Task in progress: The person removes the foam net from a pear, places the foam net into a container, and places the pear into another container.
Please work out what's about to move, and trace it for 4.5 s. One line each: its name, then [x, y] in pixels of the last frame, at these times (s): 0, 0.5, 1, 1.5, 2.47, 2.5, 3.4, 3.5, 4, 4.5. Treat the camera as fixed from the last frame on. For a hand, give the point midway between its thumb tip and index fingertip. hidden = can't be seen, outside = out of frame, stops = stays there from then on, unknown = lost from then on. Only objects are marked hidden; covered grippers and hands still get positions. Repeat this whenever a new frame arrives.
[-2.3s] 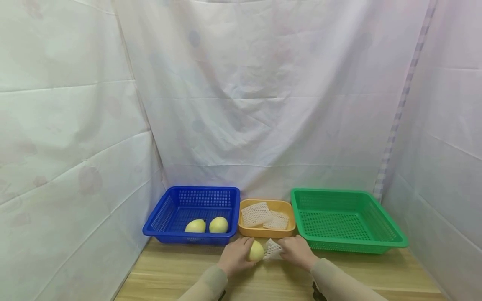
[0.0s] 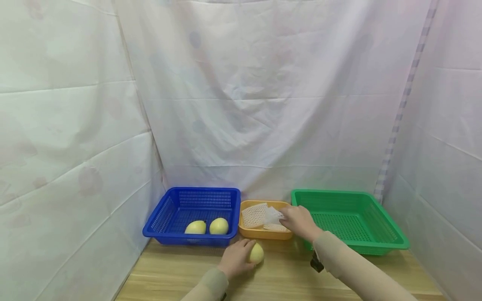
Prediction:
white foam net: [275, 216] [274, 208] [273, 204] [272, 202] [269, 210] [269, 210] [267, 217] stops
right hand: [281, 221] [279, 211] [279, 207] [276, 205] [277, 213] [277, 213] [269, 221] [268, 222] [266, 225] [265, 230]

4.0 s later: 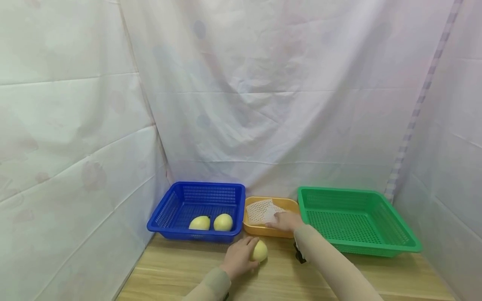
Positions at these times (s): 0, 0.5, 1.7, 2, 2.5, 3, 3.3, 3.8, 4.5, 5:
right hand: [271, 222] [270, 227] [271, 223] [272, 218] [279, 211] [292, 215] [301, 225] [307, 235] [309, 241] [310, 243]

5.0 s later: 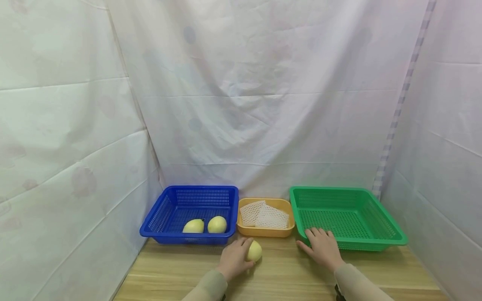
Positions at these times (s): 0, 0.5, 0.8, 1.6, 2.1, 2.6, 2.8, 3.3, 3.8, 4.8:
yellow pear: [253, 251] [253, 251] [253, 251] [253, 250] [254, 248] [256, 244] [256, 243] [258, 238] [258, 232] [248, 218]
left hand: [253, 253] [254, 254] [254, 253] [254, 251] [255, 249] [256, 245] [257, 243] [259, 239] [259, 233] [250, 220]

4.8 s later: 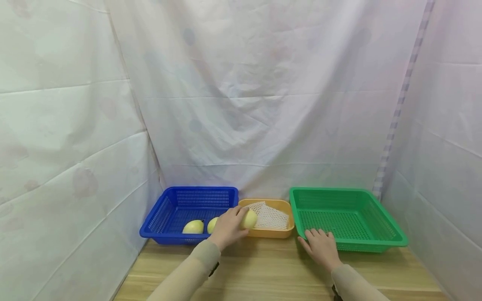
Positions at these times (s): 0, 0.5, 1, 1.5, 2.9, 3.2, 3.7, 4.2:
yellow pear: [248, 219] [240, 216] [231, 212] [224, 210] [203, 208] [198, 206] [189, 203] [182, 204]
left hand: [249, 221] [240, 217] [232, 214] [225, 213] [204, 210] [199, 209] [189, 206] [181, 206]

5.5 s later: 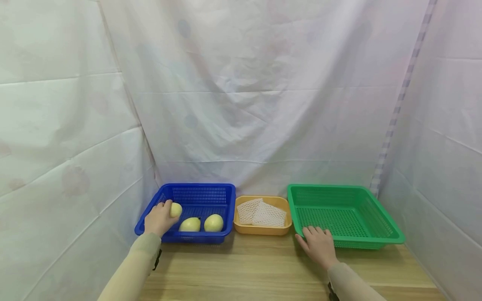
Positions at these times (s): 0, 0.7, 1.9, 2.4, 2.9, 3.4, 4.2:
yellow pear: [173, 211] [171, 216] [172, 219] [172, 221] stops
left hand: [173, 212] [170, 218] [170, 220] [170, 221] [170, 222] [170, 223] [171, 226]

